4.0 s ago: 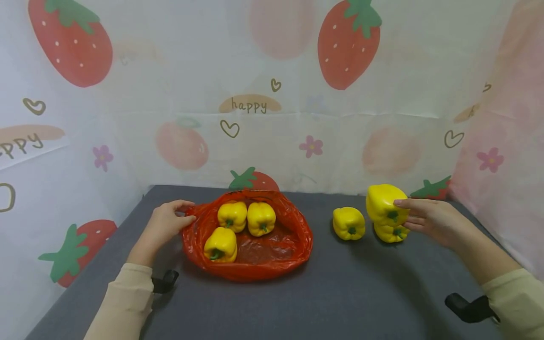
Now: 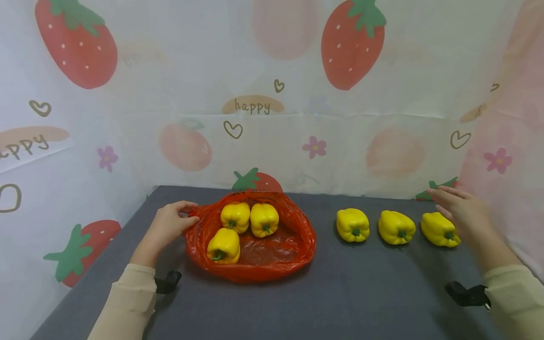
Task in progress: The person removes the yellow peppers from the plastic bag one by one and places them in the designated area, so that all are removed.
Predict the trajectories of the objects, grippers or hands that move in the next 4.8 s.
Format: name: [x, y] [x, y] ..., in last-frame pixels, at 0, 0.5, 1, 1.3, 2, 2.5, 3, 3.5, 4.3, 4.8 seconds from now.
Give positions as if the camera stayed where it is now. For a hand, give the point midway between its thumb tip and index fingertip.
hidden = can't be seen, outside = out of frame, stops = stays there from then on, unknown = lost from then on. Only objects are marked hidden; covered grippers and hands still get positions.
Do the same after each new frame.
yellow bell pepper: [224, 246] [224, 246] [224, 246] [224, 246] [224, 246] [224, 246] [224, 246] [223, 246] [230, 244] [248, 237]

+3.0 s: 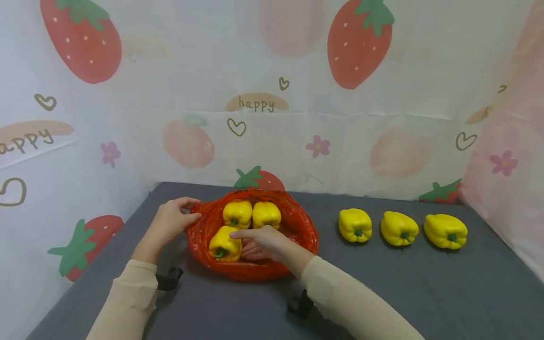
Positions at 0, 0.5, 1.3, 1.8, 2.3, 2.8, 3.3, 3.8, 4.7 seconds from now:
yellow bell pepper: [225, 244] [225, 244] [232, 242] [250, 235] [273, 238] [299, 241] [327, 250] [351, 265] [369, 272]
right hand: [237, 231] [233, 232] [241, 230] [258, 224] [276, 229] [301, 232] [326, 240] [352, 252] [367, 261]

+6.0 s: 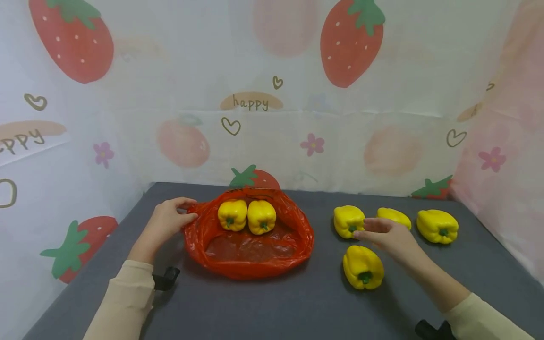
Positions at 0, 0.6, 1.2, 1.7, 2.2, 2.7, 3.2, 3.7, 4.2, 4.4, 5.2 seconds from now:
yellow bell pepper: [262, 217] [262, 217] [262, 217] [262, 217] [261, 217] [261, 217] [264, 219] [272, 219] [289, 219] [295, 220] [344, 230]
right hand: [348, 223] [297, 211] [270, 202] [264, 200] [261, 203] [261, 206] [264, 208] [272, 208] [290, 208] [297, 209] [345, 220]

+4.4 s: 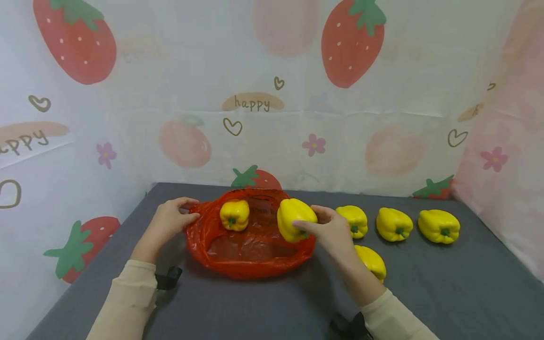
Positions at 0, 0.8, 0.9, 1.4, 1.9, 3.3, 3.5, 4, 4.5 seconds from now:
yellow bell pepper: [297, 220] [346, 230] [353, 230] [385, 239] [411, 250] [420, 264] stops
right hand: [299, 209] [346, 220] [354, 221] [384, 228] [410, 237] [417, 250] stops

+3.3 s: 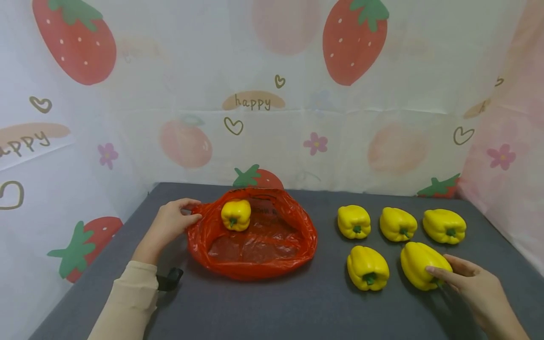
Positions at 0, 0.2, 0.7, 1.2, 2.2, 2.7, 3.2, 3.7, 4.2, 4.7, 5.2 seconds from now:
right hand: [421, 251] [422, 252] [422, 253] [422, 252] [425, 241] [366, 221] [312, 210] [274, 207] [253, 205] [246, 208] [244, 209]

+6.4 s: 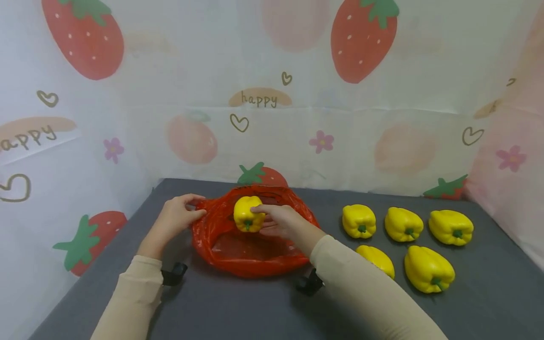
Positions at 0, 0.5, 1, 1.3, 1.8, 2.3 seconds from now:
yellow bell pepper: [249, 214] [272, 209] [307, 209] [321, 213] [346, 215] [371, 217]
right hand: [257, 205] [278, 202] [309, 204] [324, 208] [348, 211] [371, 213]

